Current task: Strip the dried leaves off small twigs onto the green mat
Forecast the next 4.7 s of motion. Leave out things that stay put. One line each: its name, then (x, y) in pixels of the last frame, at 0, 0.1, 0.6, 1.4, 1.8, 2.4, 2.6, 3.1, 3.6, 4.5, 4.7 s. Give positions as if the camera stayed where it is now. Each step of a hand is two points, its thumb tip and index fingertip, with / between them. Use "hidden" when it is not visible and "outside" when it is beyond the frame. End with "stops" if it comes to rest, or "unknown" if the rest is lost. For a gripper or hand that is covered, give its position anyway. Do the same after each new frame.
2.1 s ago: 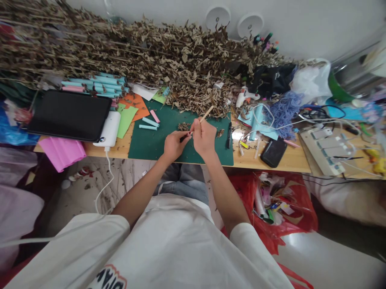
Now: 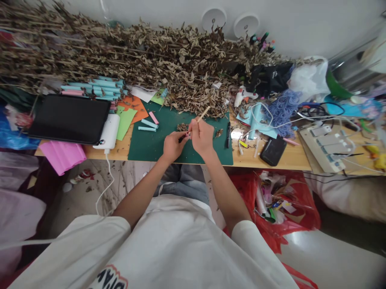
thin wooden stick: (201, 118) (202, 118) (202, 118) (206, 116) (200, 117) (208, 118) (214, 119) (200, 127) (197, 130) stops
small pink paper tube: (188, 134) (188, 134) (188, 135) (188, 134) (188, 134) (189, 134) (187, 133) (176, 129) (172, 128) (182, 130) (182, 130)
left hand: (188, 137)/(190, 133) (188, 137)/(190, 133) (188, 137)/(190, 133) (188, 137)/(189, 133) (188, 137)/(189, 134) (188, 137)/(190, 134) (189, 137)/(190, 134) (182, 130)/(180, 132) (173, 125)/(171, 123) (185, 133)/(185, 130) (184, 132)/(185, 129)
right hand: (194, 120)/(191, 131) (194, 120)/(191, 131) (195, 119)/(191, 131) (196, 118)/(191, 130) (192, 120)/(189, 131) (197, 119)/(191, 131) (209, 117)/(198, 127) (201, 134)/(200, 133) (192, 134)/(190, 128) (190, 128)/(188, 126) (188, 131)/(185, 122)

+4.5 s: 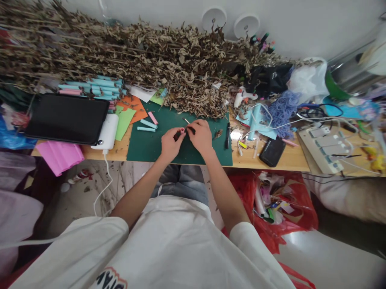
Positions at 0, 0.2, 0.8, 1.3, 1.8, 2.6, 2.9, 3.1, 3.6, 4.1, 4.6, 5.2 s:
right hand: (190, 129)/(187, 126) (187, 131)/(185, 122) (191, 127)/(190, 125) (187, 136)/(185, 132) (183, 134)/(181, 131) (186, 136)/(183, 134) (187, 134)/(187, 132) (188, 133)/(186, 133) (194, 132)/(191, 129) (192, 133)/(188, 134) (190, 131)/(187, 131) (187, 133)/(183, 134)

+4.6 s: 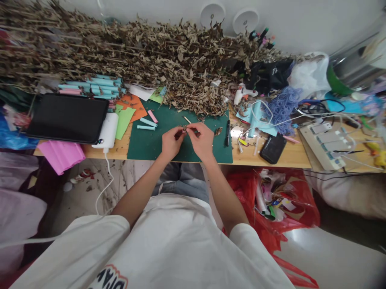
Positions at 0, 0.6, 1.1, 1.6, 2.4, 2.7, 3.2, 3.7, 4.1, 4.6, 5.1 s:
thin wooden stick: (198, 131) (198, 131) (198, 131) (198, 131) (198, 131) (198, 131) (198, 131) (198, 131) (198, 131) (199, 130) (210, 110)
right hand: (189, 128)/(186, 129) (186, 131)/(182, 132) (184, 130)/(183, 133) (187, 129)/(184, 129) (183, 129)/(182, 129) (186, 130)/(185, 129) (185, 133)/(182, 130) (184, 132)/(186, 127) (185, 134)/(181, 132) (203, 132)/(202, 133) (200, 117)/(199, 117)

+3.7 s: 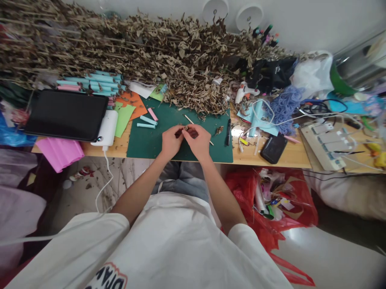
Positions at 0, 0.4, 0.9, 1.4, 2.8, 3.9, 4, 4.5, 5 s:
thin wooden stick: (199, 130) (199, 130) (200, 129) (212, 108) (198, 115) (198, 115) (196, 111) (205, 114) (200, 113)
right hand: (184, 131)/(186, 126) (185, 132)/(182, 131) (204, 131)/(203, 132) (201, 116)/(200, 116) (191, 122)/(188, 123) (191, 122)/(188, 123) (190, 122)/(186, 124) (196, 120)/(192, 121) (193, 120)/(189, 122)

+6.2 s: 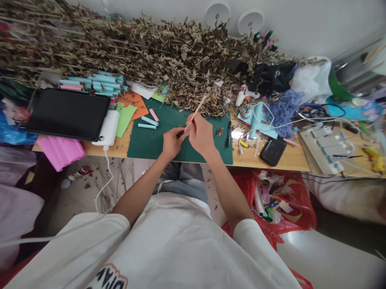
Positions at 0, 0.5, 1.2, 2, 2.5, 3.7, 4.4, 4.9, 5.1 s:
thin wooden stick: (196, 112) (200, 114) (202, 117) (198, 114) (199, 118) (203, 117) (202, 117) (201, 114) (195, 117)

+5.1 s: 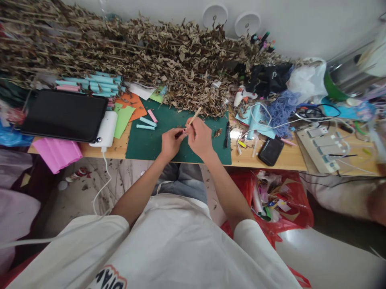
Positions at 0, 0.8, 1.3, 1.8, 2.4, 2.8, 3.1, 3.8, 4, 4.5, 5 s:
thin wooden stick: (194, 118) (201, 118) (207, 116) (201, 119) (199, 115) (201, 117) (199, 117) stops

